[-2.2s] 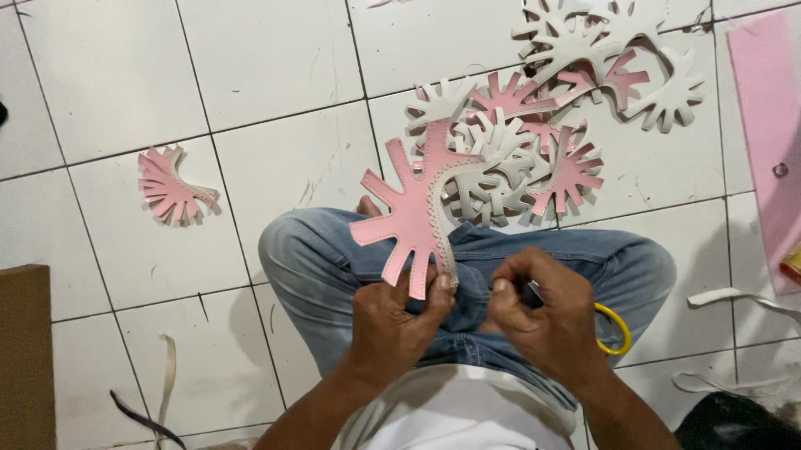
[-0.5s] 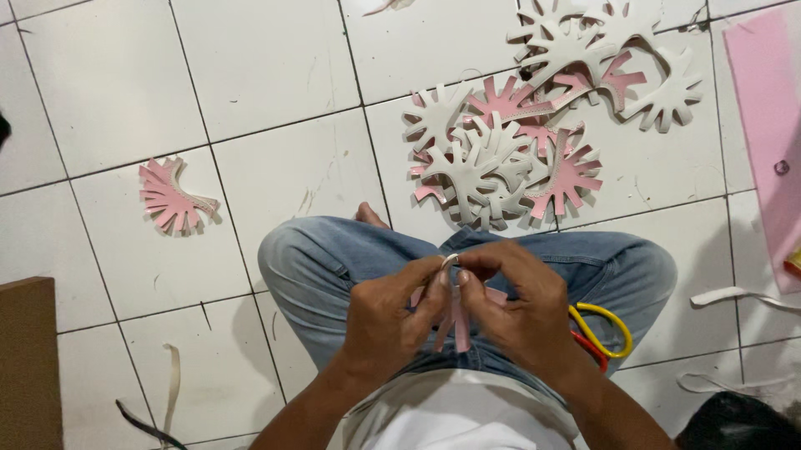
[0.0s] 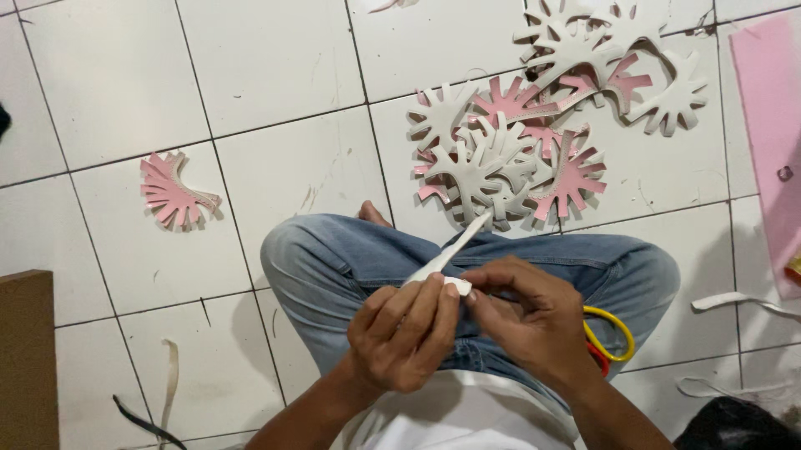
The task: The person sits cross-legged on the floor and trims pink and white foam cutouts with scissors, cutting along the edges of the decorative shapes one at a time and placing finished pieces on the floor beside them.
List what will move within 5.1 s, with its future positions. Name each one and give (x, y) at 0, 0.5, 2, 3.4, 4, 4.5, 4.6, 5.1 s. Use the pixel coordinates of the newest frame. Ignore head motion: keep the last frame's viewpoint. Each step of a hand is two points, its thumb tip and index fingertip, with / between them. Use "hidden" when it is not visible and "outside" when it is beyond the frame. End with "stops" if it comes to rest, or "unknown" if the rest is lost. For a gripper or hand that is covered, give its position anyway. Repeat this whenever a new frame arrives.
pink and white foam cutout: (441, 265) (458, 255) (366, 262) (368, 245) (255, 228) (419, 266) (419, 271) (432, 271)
left hand: (452, 303)/(452, 289) (450, 297)/(452, 285) (309, 226)/(320, 244) (361, 233)/(367, 250) (254, 224)/(265, 226) (409, 277)/(404, 273) (418, 282)/(416, 277) (427, 282)/(431, 279)
right hand: (471, 296)/(468, 276) (478, 291)/(477, 285) (581, 284)/(579, 272) (455, 298)/(442, 290) (671, 249)/(657, 263) (475, 287)/(488, 259) (452, 284)/(457, 257) (456, 282)/(460, 267)

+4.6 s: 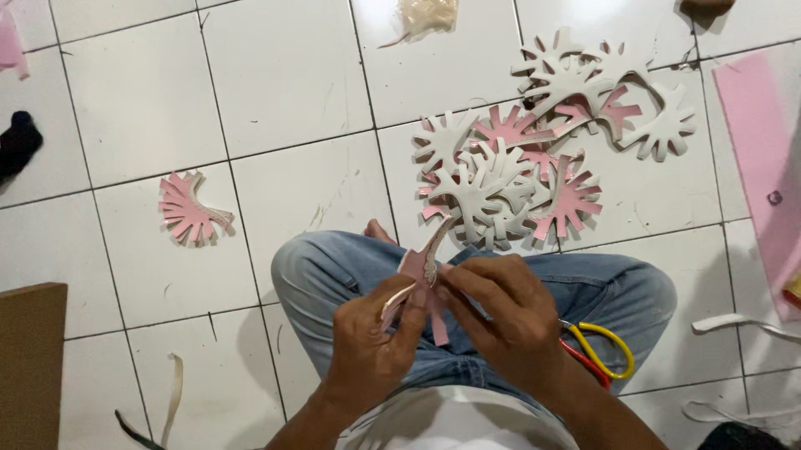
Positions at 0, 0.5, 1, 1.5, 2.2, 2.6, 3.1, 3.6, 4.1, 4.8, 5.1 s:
pink and white foam cutout: (423, 285) (437, 287) (444, 293) (430, 289) (426, 290) (422, 306) (420, 307) (407, 277) (407, 287) (372, 268) (380, 280)
left hand: (422, 295)/(420, 291) (430, 295)/(435, 293) (432, 302)/(439, 280) (422, 297)/(427, 295) (419, 296)/(421, 276) (407, 302)/(413, 304) (407, 306)/(410, 308) (370, 295)/(392, 276) (405, 322)/(413, 296) (390, 285)/(405, 285) (398, 303)/(403, 283)
right hand: (454, 298)/(459, 271) (458, 296)/(462, 281) (462, 271)/(469, 261) (445, 299)/(446, 283) (443, 296)/(451, 271) (490, 241)/(489, 238) (483, 249)/(484, 245) (477, 306)/(482, 265) (483, 275)/(492, 269) (491, 275)/(500, 267) (454, 294)/(459, 281)

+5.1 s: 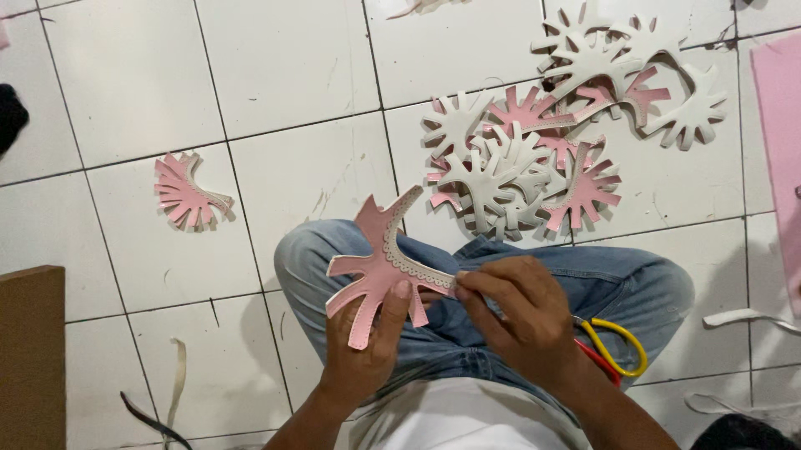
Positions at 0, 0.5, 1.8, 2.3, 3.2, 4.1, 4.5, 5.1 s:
scissors with red and yellow handles: (584, 333) (584, 333) (601, 339) (654, 232) (592, 265) (538, 245) (531, 235) (571, 189)
pink and white foam cutout: (386, 270) (373, 258) (725, 201) stops
pink and white foam cutout: (478, 181) hidden (477, 190) (500, 230) (444, 288) (203, 206) (196, 189) (183, 191)
left hand: (406, 298)/(411, 278) (392, 277)/(401, 285) (477, 201)/(472, 202) (491, 266)/(486, 253) (432, 277)/(438, 275) (211, 215)/(213, 212) (184, 181)/(191, 183) (473, 219)/(479, 202)
right hand: (463, 290)/(470, 277) (501, 280)/(494, 264) (557, 348)/(579, 334) (528, 257)/(553, 248) (519, 294)/(539, 283) (552, 220)/(563, 206) (557, 200)/(563, 181) (567, 201)/(587, 203)

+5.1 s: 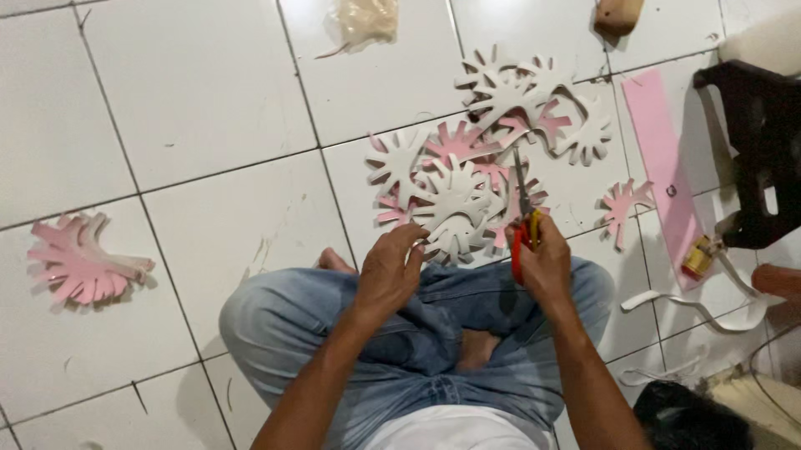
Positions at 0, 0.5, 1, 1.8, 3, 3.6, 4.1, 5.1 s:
scissors with red and yellow handles: (524, 219) (538, 248) (544, 258) (469, 222) (414, 297) (446, 298) (468, 264) (484, 229)
pink and white foam cutout: (451, 196) (451, 196) (448, 193) (378, 213) (322, 190) (323, 299) (367, 245) (403, 229)
left hand: (423, 246)/(427, 229) (474, 259)/(465, 224) (456, 236)/(448, 233) (336, 220)/(346, 217) (319, 209)/(331, 200) (270, 286)/(323, 287) (349, 251)/(350, 250) (338, 252)/(337, 243)
right hand: (505, 219)/(521, 219) (513, 245)/(512, 245) (520, 267)/(521, 258) (437, 205)/(438, 212) (460, 293)/(378, 333) (486, 336)/(428, 317) (458, 297)/(436, 273) (439, 267)/(445, 241)

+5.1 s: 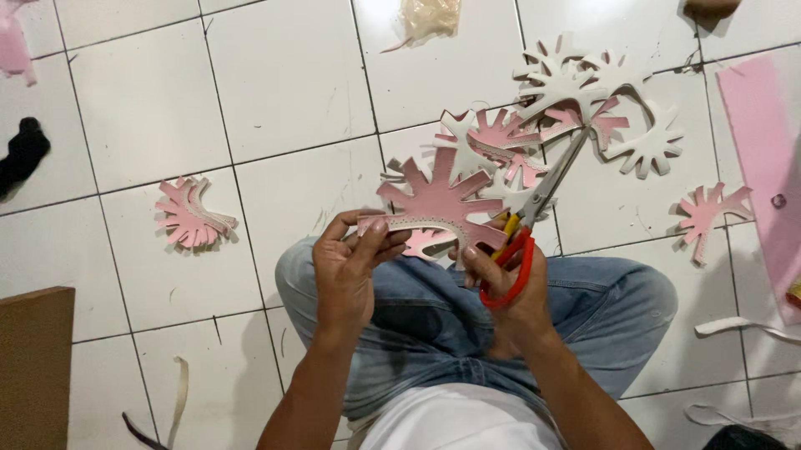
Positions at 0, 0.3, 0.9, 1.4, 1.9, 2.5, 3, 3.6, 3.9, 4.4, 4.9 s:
scissors with red and yellow handles: (526, 219) (527, 209) (510, 213) (549, 226) (529, 295) (534, 275) (475, 274) (464, 330) (535, 294) (551, 331) (542, 312)
pink and white foam cutout: (436, 206) (418, 255) (406, 271) (403, 284) (391, 301) (392, 301) (410, 311) (401, 288) (416, 296) (383, 290) (371, 290)
left hand: (377, 223)/(379, 217) (365, 257)/(383, 233) (388, 275)/(392, 269) (390, 302)/(379, 295) (384, 319)/(371, 330) (389, 324)/(377, 334) (425, 360)/(413, 375) (410, 322)/(405, 316) (413, 324)/(405, 320) (391, 315)/(385, 333) (386, 318)/(375, 335)
right hand: (474, 251)/(485, 228) (478, 248)/(487, 227) (462, 260)/(478, 241) (509, 252)/(510, 244) (519, 314)/(535, 264) (508, 289)/(517, 277) (446, 315)/(455, 291) (452, 326)/(468, 305) (497, 299)/(507, 290) (545, 373)/(553, 319) (554, 333)/(548, 272)

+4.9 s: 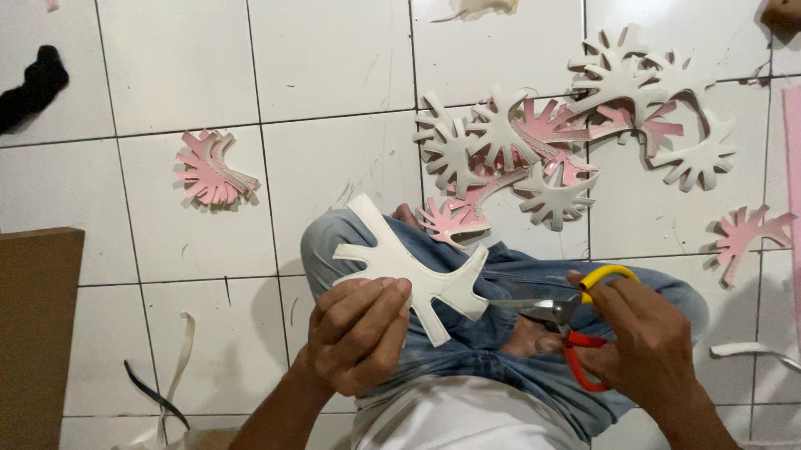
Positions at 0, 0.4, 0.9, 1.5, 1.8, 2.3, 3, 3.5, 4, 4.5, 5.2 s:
scissors with red and yellow handles: (563, 312) (540, 307) (600, 248) (587, 224) (592, 236) (559, 232) (508, 270) (520, 281) (513, 273) (575, 262) (583, 266)
pink and white foam cutout: (403, 271) (419, 280) (459, 293) (469, 295) (430, 293) (435, 287) (413, 289) (411, 292) (425, 294) (453, 262) (417, 232)
left hand: (415, 302)/(404, 318) (429, 309)/(416, 330) (435, 296)/(428, 290) (450, 293)/(444, 281) (421, 266)/(430, 263) (426, 277)/(433, 275) (381, 303)/(448, 280) (382, 304)/(448, 285) (402, 310)/(466, 292) (433, 264)/(440, 252) (404, 256)/(397, 241)
right hand: (572, 335)/(577, 274) (566, 338)/(564, 277) (555, 291)/(542, 260) (504, 284)/(510, 261) (506, 274)/(526, 252) (474, 272)/(497, 253) (500, 279)/(512, 227) (533, 291)/(533, 238) (535, 284)/(527, 233) (541, 270)/(542, 252) (538, 276)/(537, 271)

